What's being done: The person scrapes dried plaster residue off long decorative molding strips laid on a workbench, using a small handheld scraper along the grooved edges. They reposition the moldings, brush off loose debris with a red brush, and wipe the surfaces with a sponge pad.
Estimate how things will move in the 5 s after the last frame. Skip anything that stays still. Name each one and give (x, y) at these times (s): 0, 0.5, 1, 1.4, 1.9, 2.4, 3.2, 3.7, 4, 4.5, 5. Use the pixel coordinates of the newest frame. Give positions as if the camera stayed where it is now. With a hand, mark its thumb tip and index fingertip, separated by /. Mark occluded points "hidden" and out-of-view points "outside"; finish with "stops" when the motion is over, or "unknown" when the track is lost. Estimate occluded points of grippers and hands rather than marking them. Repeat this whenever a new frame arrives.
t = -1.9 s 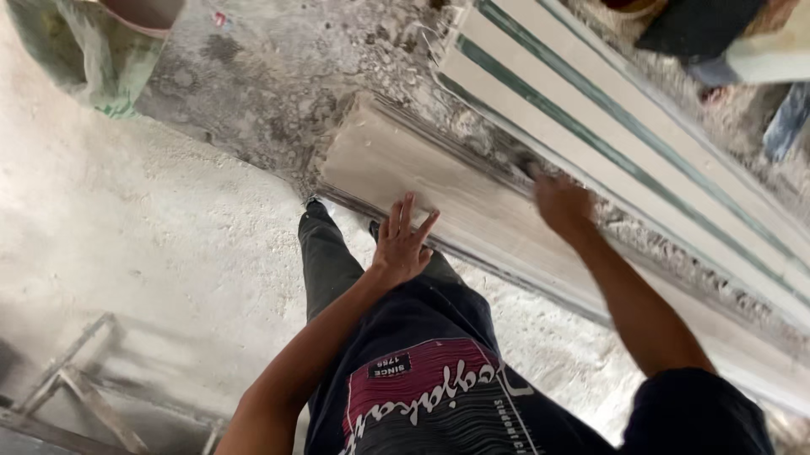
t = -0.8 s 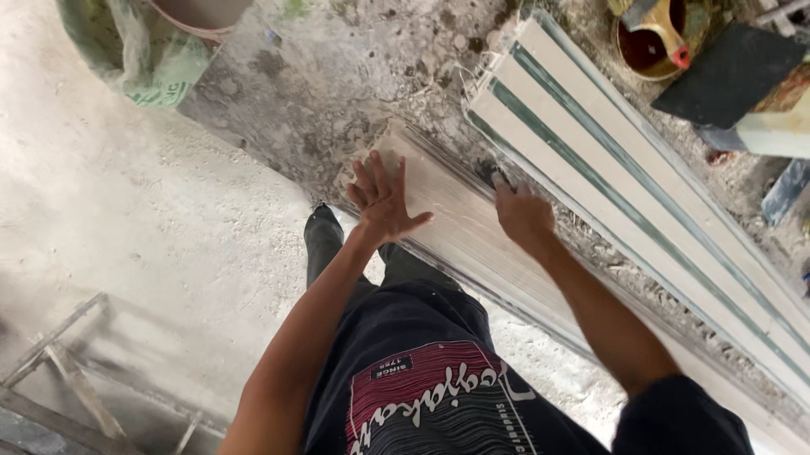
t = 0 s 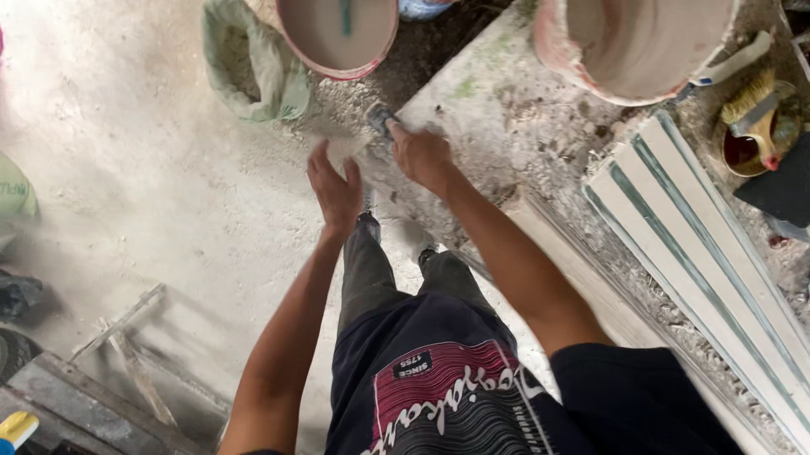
small metal scraper with black and yellow handle: (390, 126) (406, 116) (384, 149) (386, 158) (411, 219) (442, 310) (423, 282) (438, 288) (413, 272) (399, 246) (439, 285)
left hand: (348, 161)/(325, 142) (354, 148)/(340, 136) (335, 147)/(346, 151) (297, 158)/(271, 165) (319, 161)/(277, 134) (407, 216)/(406, 196) (390, 229)/(391, 218) (390, 234)/(391, 224) (399, 239)/(400, 229) (381, 235)/(379, 223) (378, 225)/(369, 221)
right hand: (392, 147)/(392, 123) (423, 133)/(417, 122) (369, 155)/(374, 162) (398, 194)/(389, 157) (407, 224)/(412, 220) (441, 321)/(449, 299) (414, 280)/(419, 268) (422, 289)/(431, 264) (397, 284)/(406, 250) (399, 248)/(400, 238) (438, 288)/(434, 259)

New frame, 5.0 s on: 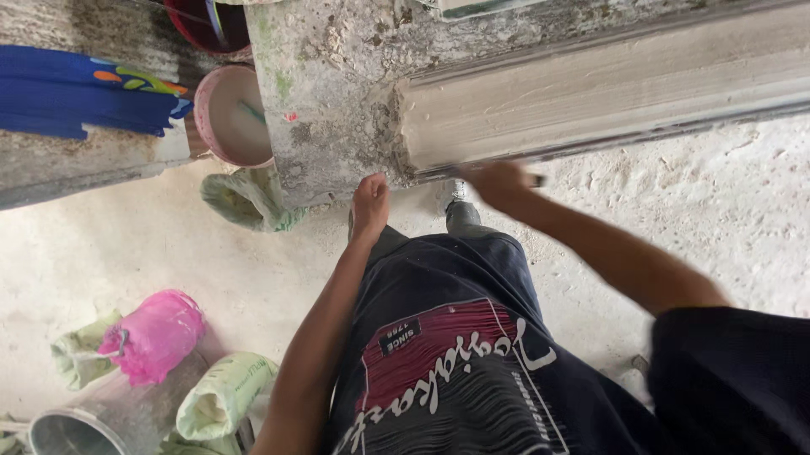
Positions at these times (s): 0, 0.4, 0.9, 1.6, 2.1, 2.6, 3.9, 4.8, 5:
small metal scraper with black and yellow handle: (481, 176) (436, 204) (442, 199) (436, 202) (438, 197) (439, 191) (430, 188) (430, 185) hidden
left hand: (385, 182)/(380, 187) (396, 160)/(401, 142) (432, 184)/(436, 168) (430, 189)/(436, 174) (429, 184)/(436, 168) (431, 183)/(438, 165) (424, 175)/(425, 172) (423, 177)/(422, 174) (422, 172)/(419, 169)
right hand: (483, 179)/(453, 161) (428, 206)/(433, 201) (436, 197)/(441, 203) (431, 194)/(437, 199) (435, 190)/(442, 193) (436, 189)/(444, 191) (428, 182)/(435, 191) stops

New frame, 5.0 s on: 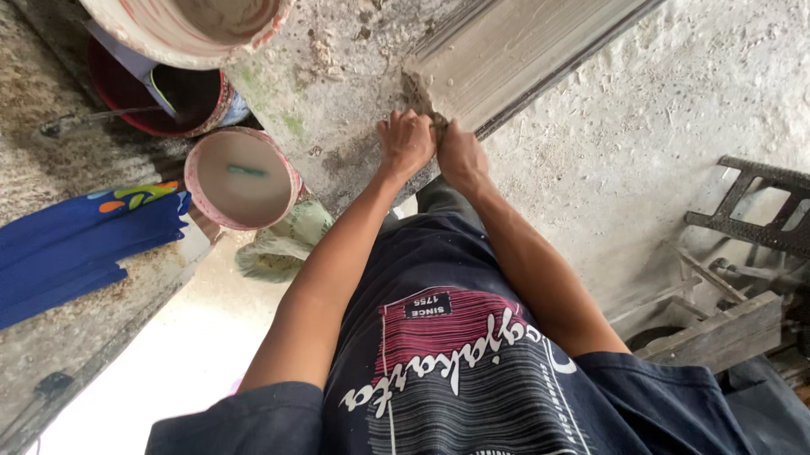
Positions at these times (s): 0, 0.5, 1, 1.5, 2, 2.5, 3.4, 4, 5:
small metal scraper with black and yellow handle: hidden hidden hidden hidden (476, 189) (477, 187) (472, 180) (469, 176) (483, 171)
left hand: (432, 130)/(426, 129) (430, 123)/(429, 127) (445, 134)/(440, 132) (438, 131)/(432, 129) (433, 144)/(432, 135) (440, 146)/(443, 132) (445, 138)/(445, 125) (438, 106)/(436, 102) (454, 129)/(457, 129)
right hand: (443, 136)/(452, 137) (443, 132)/(451, 142) (450, 141)/(458, 145) (442, 131)/(451, 131) (447, 124)/(456, 135) (444, 120)/(452, 128) (438, 109)/(443, 102) (435, 101)/(455, 99) (448, 108)/(460, 115)

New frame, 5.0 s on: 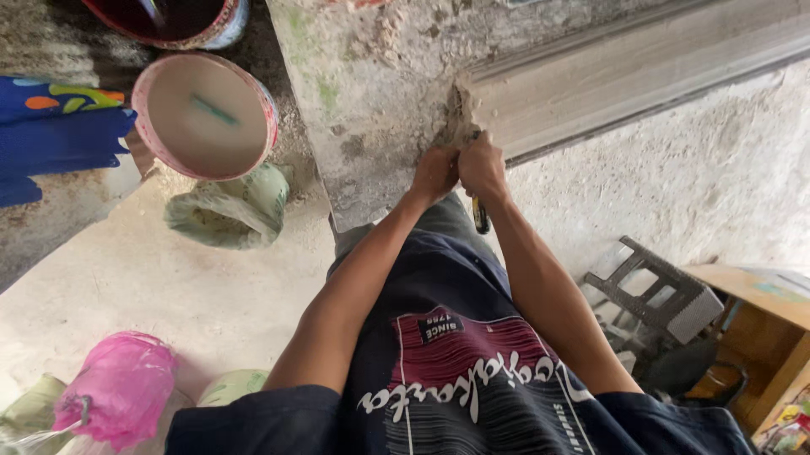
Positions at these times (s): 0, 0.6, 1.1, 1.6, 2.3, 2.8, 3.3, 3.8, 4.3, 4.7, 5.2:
small metal scraper with black and yellow handle: (480, 209) (485, 200) (485, 194) (496, 127) (521, 128) (445, 212) (435, 213) (432, 178) (412, 157) (433, 171) (442, 199)
left hand: (461, 159)/(462, 160) (468, 155)/(467, 158) (471, 155)/(470, 159) (474, 155)/(473, 157) (467, 154)/(466, 157) (462, 132)/(468, 125) (443, 126)/(453, 124) (437, 125)/(452, 126) (437, 122)/(452, 126) (421, 123)/(435, 108) (424, 145)/(444, 102)
right hand: (468, 142)/(473, 151) (468, 130)/(480, 132) (463, 113)/(478, 120) (463, 127)/(474, 130) (508, 103)/(517, 82) (436, 224)/(442, 200) (424, 213)/(429, 189) (423, 201)/(427, 179) (411, 178)/(412, 149) (426, 199)/(429, 175) (439, 224)/(447, 197)

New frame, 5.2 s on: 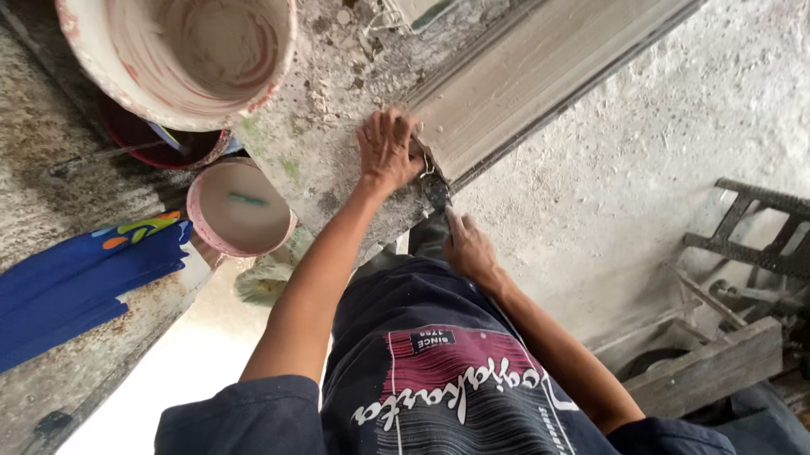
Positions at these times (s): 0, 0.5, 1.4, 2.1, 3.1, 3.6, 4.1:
small metal scraper with black and yellow handle: (445, 209) (433, 184) (455, 202) (438, 166) (394, 114) (387, 130) (371, 183)
lump of grey plaster residue: (413, 144) (401, 140) (390, 147) (341, 89) (290, 85) stops
left hand: (414, 164)/(413, 119) (411, 155)/(406, 124) (419, 159)/(401, 136) (389, 106)/(395, 98) (357, 131)/(341, 95) (350, 135)/(332, 97) (321, 139)/(308, 113)
right hand: (450, 234)/(450, 205) (423, 193)/(432, 168) (457, 228)/(461, 201) (428, 182)/(427, 158) (389, 123)/(387, 113) (390, 145)/(390, 144) (365, 186)/(357, 157)

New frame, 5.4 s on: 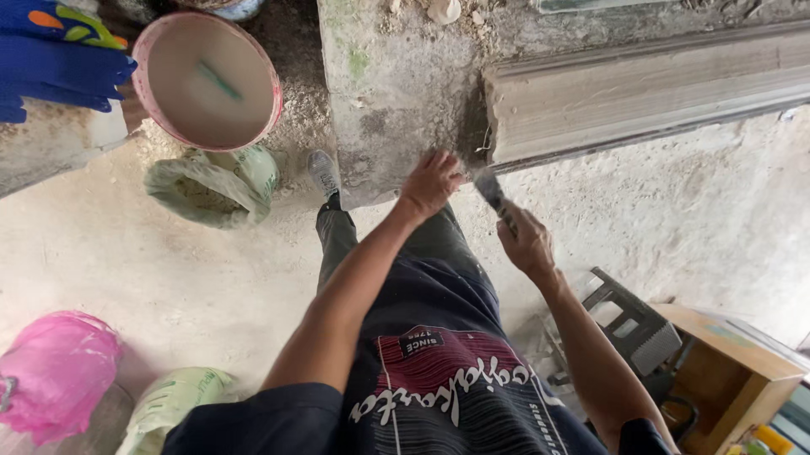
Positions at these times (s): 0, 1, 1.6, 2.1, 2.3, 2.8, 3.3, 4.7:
small metal scraper with black and yellow handle: (499, 202) (351, 142) (318, 119) (324, 81) (358, 95) (349, 175) (424, 104) (414, 308)
left hand: (454, 184)/(462, 178) (280, 134)/(303, 136) (298, 143)/(314, 138) (300, 126)/(314, 119) (305, 117)/(321, 111) (303, 127)/(323, 123) (246, 237)/(217, 242) outside
right hand: (498, 222)/(502, 197) (381, 155)/(354, 137) (337, 117)/(316, 101) (360, 86)/(343, 72) (401, 107)/(371, 100) (373, 174)/(356, 170) (439, 111)/(438, 99) (427, 246)/(436, 233)

